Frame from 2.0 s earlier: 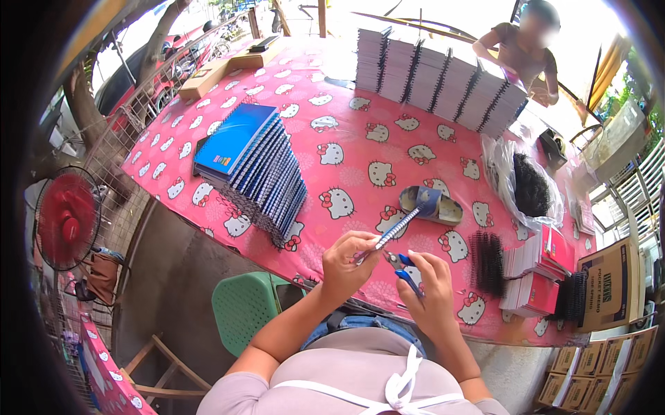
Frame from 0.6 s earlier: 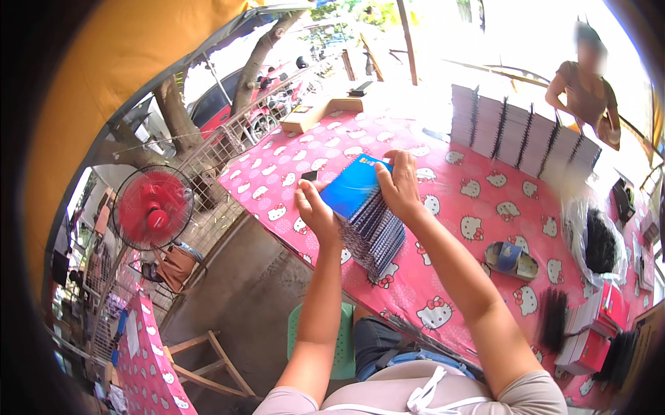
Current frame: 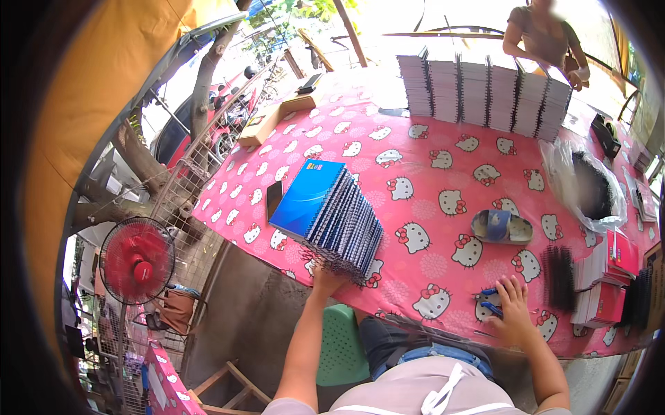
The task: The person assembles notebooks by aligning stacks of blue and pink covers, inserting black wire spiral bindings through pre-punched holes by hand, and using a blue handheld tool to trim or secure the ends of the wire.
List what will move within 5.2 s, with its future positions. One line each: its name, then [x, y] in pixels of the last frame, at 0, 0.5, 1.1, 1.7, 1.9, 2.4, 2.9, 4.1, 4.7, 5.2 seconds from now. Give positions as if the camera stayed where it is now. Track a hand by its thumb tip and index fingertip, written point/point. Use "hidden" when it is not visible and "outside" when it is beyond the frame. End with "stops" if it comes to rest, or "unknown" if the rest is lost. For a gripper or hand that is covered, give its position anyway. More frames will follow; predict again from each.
blue-handled wire cutters: [488, 301] [480, 292] [451, 218] [386, 194] [386, 202] [378, 200] [378, 203] [381, 211] [395, 214] [386, 212]
stack of blue spiral notebooks: [330, 220] [343, 214] [354, 190] stops
blue spiral notebook: [309, 198] [322, 191] [341, 166] stops
left hand: [347, 273]/[338, 259] [362, 269]/[345, 256] [312, 200]/[317, 195] [287, 206]/[292, 193] [354, 212]/[336, 204] [349, 209]/[341, 209] [349, 208]/[337, 207] [355, 213]/[339, 208] [358, 217]/[341, 211] [360, 220]/[342, 211]
right hand: [487, 317]/[499, 285] [479, 303]/[491, 281] [438, 225]/[444, 200] [373, 198]/[383, 173] [381, 216]/[387, 186] [377, 215]/[395, 186] [372, 218]/[397, 191] [381, 224]/[408, 208] [385, 223]/[411, 205] [384, 223]/[408, 203]

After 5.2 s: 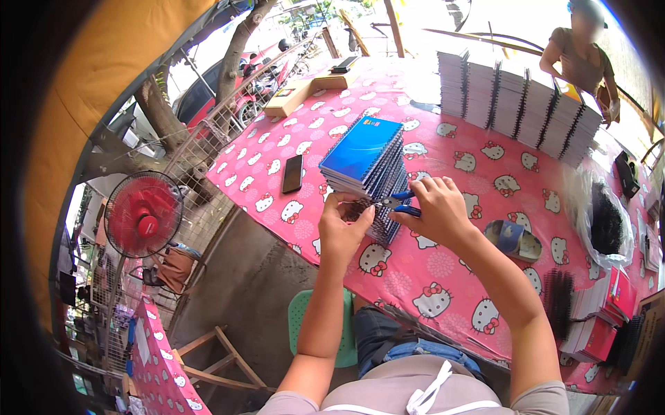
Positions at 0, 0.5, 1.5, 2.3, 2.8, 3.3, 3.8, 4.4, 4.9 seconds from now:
blue-handled wire cutters: [398, 202] [406, 206] [400, 207] [400, 214] [399, 221] [410, 219] [407, 221] [404, 225] [403, 227]
bunch of black wire clippings: [350, 211] [344, 212] [356, 213] [357, 218] [350, 222] [353, 223] [363, 224] stops
left hand: [371, 206]/[353, 195] [366, 206]/[351, 198] [375, 211]/[356, 198] [374, 214]/[359, 206] [371, 218]/[355, 211] [375, 220]/[361, 214] [380, 223]/[368, 216] stops
right hand: [395, 213]/[421, 197] [398, 216]/[426, 204] [396, 217]/[423, 203] [396, 225]/[420, 213] [396, 235]/[421, 226] [401, 229]/[425, 214] [400, 230]/[423, 220] [399, 237]/[423, 229] [405, 242]/[425, 231]

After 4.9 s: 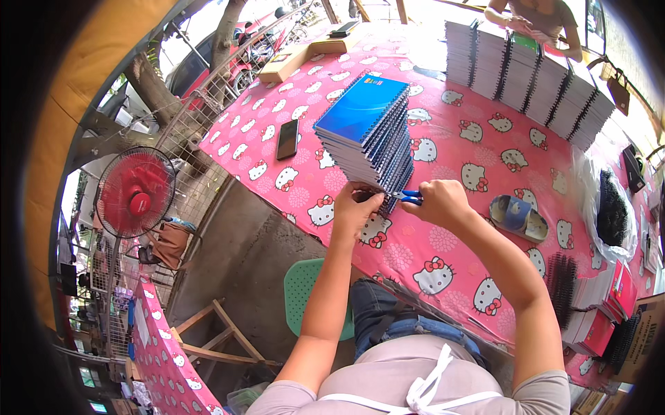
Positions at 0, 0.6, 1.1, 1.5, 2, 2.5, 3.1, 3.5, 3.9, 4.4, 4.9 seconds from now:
blue-handled wire cutters: [406, 196] [416, 196] [411, 197] [411, 199] [407, 205] [408, 211] [416, 207] [415, 210] [415, 210] [413, 211] [476, 250]
bunch of black wire clippings: [362, 194] [363, 199] [369, 200] [371, 203] [369, 206] [365, 209] [374, 213] [374, 212] [372, 212] [381, 215] [397, 224]
left hand: [382, 195]/[370, 185] [383, 199]/[371, 191] [388, 199]/[377, 192] [387, 202]/[377, 197] [386, 207]/[376, 201] [385, 209]/[374, 206] [390, 215]/[377, 203] [389, 219]/[375, 205] [389, 220]/[369, 203] [394, 221]/[373, 203] [412, 236]/[388, 211]
right hand: [408, 212]/[430, 202] [410, 202]/[432, 190] [408, 203]/[430, 195] [408, 206]/[427, 194] [406, 215]/[423, 204] [407, 220]/[425, 209] [410, 213]/[428, 201] [411, 216]/[429, 204] [414, 215]/[431, 204] [414, 213]/[430, 202] [471, 259]/[486, 238]

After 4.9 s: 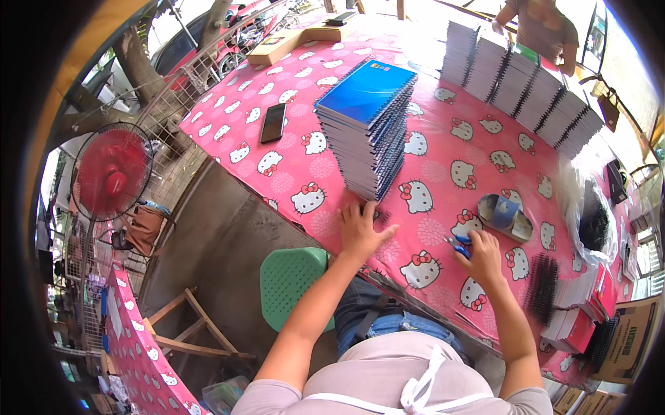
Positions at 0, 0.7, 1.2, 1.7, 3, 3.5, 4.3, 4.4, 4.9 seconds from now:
blue-handled wire cutters: [459, 245] [474, 278] [474, 278] [474, 278] [474, 278] [474, 278] [474, 278] [474, 278] [467, 278]
bunch of black wire clippings: [379, 217] [428, 228] [463, 219] [590, 193] hidden hidden hidden hidden hidden
left hand: [394, 229]/[371, 203] [417, 215]/[411, 194] [380, 224]/[381, 214] [387, 229]/[388, 221] [253, 209]/[255, 198] [262, 204]/[261, 195] [255, 209]/[258, 197] [256, 207]/[260, 195] [230, 188]/[237, 184]
right hand: [454, 254]/[469, 234] [421, 254]/[427, 210] [460, 213]/[467, 214] [581, 182]/[592, 191] [320, 301]/[301, 286] [311, 305]/[301, 293] [295, 263]/[296, 254] [288, 244]/[289, 239] [453, 300]/[462, 267]

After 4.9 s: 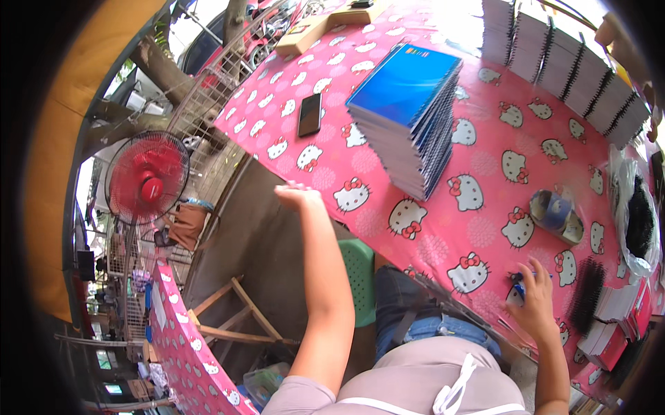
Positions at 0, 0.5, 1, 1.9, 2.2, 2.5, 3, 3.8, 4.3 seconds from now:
blue-handled wire cutters: [517, 284] [508, 242] [442, 150] [451, 157] [457, 166] [446, 160] [452, 162] [455, 165] [449, 168]
stack of blue spiral notebooks: [409, 118] [409, 118] [427, 119] [429, 115] [431, 116] [433, 115] [431, 116] [421, 116] [423, 116]
blue spiral notebook: [405, 85] [405, 85] [427, 66] [429, 74] [426, 78] [430, 79] [424, 84] [407, 83] [410, 81]
left hand: [279, 180]/[286, 175] [464, 97]/[446, 47] [450, 96]/[452, 62] [436, 118]/[453, 60] [431, 123]/[454, 59] [429, 120]/[456, 58] [424, 116]/[449, 58] stops
right hand: [501, 306]/[514, 272] [504, 256]/[514, 231] [446, 172]/[457, 130] [448, 172]/[454, 152] [454, 180]/[463, 155] [451, 165]/[456, 164] [447, 171]/[449, 163] [453, 183]/[460, 154] [447, 178]/[452, 170]

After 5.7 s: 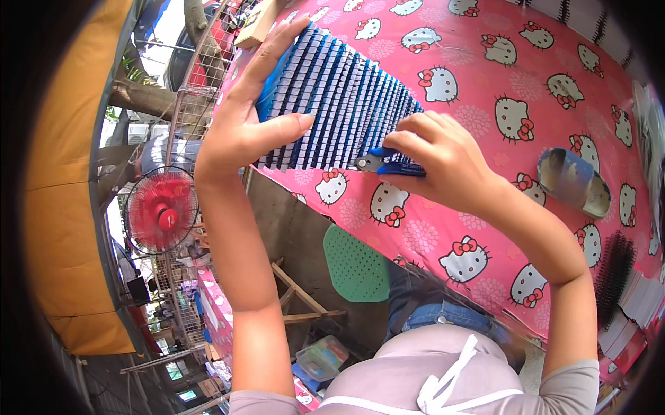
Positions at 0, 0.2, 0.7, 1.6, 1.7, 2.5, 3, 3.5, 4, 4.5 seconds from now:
blue-handled wire cutters: [382, 162] [381, 176] [394, 163] [404, 172] [397, 168] [396, 170] [399, 168] [408, 166] [410, 167] [416, 168]
stack of blue spiral notebooks: [334, 106] [332, 105] [339, 107] [346, 111] [346, 109] [349, 111] [352, 111] [357, 111] [362, 114] [366, 129]
blue spiral notebook: [273, 81] [262, 85] [270, 88] [285, 87] [285, 84] [286, 83] [287, 83] [287, 78] [294, 68] hidden
left hand: [301, 122]/[303, 28] [293, 124]/[293, 29] [305, 122]/[301, 25] [314, 133]/[319, 24] [319, 132]/[318, 24] [315, 131]/[310, 24] [318, 134]/[317, 21] [321, 130]/[320, 22] [318, 125]/[318, 19] [334, 146]/[333, 18]
right hand: [392, 176]/[396, 146] [376, 164]/[393, 179] [395, 182]/[398, 156] [409, 187]/[412, 154] [406, 185]/[408, 150] [402, 172]/[418, 176] [409, 171]/[423, 170] [412, 178]/[418, 158] [416, 180]/[422, 155] [422, 182]/[425, 152]

